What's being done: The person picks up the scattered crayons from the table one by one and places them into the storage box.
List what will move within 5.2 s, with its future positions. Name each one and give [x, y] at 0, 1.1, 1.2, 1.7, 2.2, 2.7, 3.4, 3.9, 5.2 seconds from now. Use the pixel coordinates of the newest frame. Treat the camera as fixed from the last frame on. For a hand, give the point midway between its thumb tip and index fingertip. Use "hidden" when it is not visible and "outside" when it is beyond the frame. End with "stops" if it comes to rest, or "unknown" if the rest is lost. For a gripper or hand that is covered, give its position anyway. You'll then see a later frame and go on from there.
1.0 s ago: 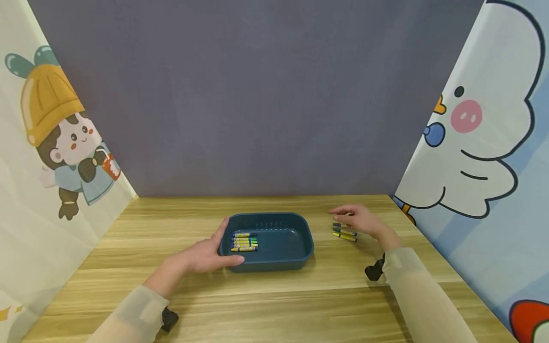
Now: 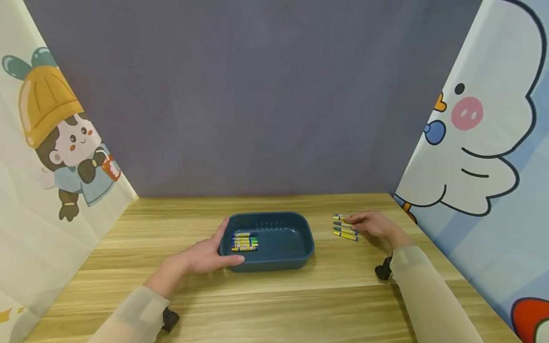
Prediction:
blue crayon with yellow wrapper: [345, 225] [318, 214] [311, 216] [269, 225] [244, 237] [243, 250] stops
right hand: [352, 226] [324, 216] [317, 217] [277, 226] [249, 238] [250, 252] [250, 254] [249, 247] [352, 232]

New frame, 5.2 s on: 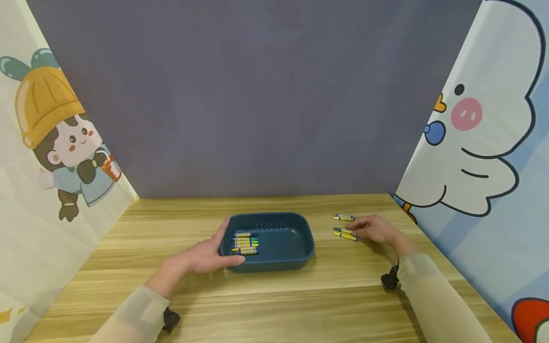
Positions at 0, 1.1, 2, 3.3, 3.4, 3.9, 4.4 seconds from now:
green crayon with yellow wrapper: [345, 231] [314, 220] [271, 233] [246, 256] stops
right hand: [352, 233] [320, 222] [274, 235] [250, 258] [250, 258] [249, 247] [294, 221]

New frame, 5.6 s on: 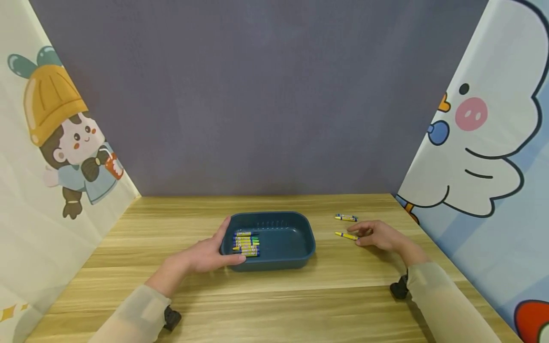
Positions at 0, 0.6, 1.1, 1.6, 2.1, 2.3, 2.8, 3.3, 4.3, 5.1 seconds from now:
yellow crayon: [347, 235] [338, 227] [308, 216] [270, 218] [250, 226] [246, 232] [247, 236] stops
right hand: [355, 239] [347, 229] [319, 218] [279, 218] [257, 227] [254, 231] [255, 236] [256, 237] [281, 209] [350, 219]

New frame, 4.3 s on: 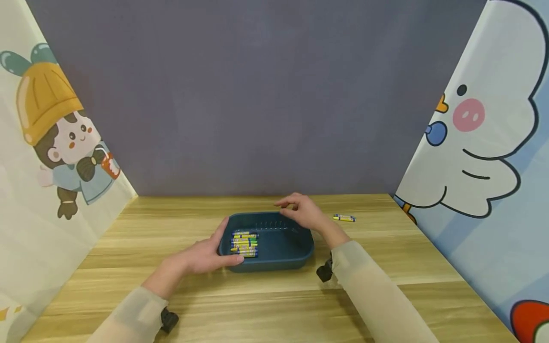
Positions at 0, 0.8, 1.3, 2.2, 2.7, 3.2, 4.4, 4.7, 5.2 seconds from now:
pale yellow crayon: [344, 218] [344, 218] [345, 220] [328, 216] [294, 216] [270, 226] [266, 236] stops
right hand: [280, 210] [348, 219] [352, 224] [335, 218] [301, 218] [276, 227] [272, 238] stops

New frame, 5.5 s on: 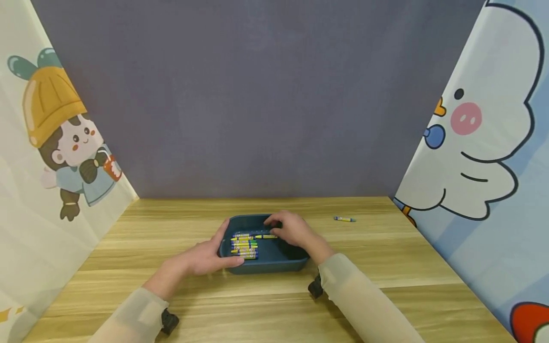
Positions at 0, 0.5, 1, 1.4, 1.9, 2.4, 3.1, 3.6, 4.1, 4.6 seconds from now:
gray-blue crayon with yellow wrapper: [344, 219] [344, 218] [344, 218] [345, 219] [342, 218] [320, 215] [291, 227] [271, 231] [268, 235] [270, 239]
right hand: [269, 229] [311, 206] [347, 216] [351, 221] [348, 220] [326, 218] [297, 228] [276, 232] [272, 238] [274, 241]

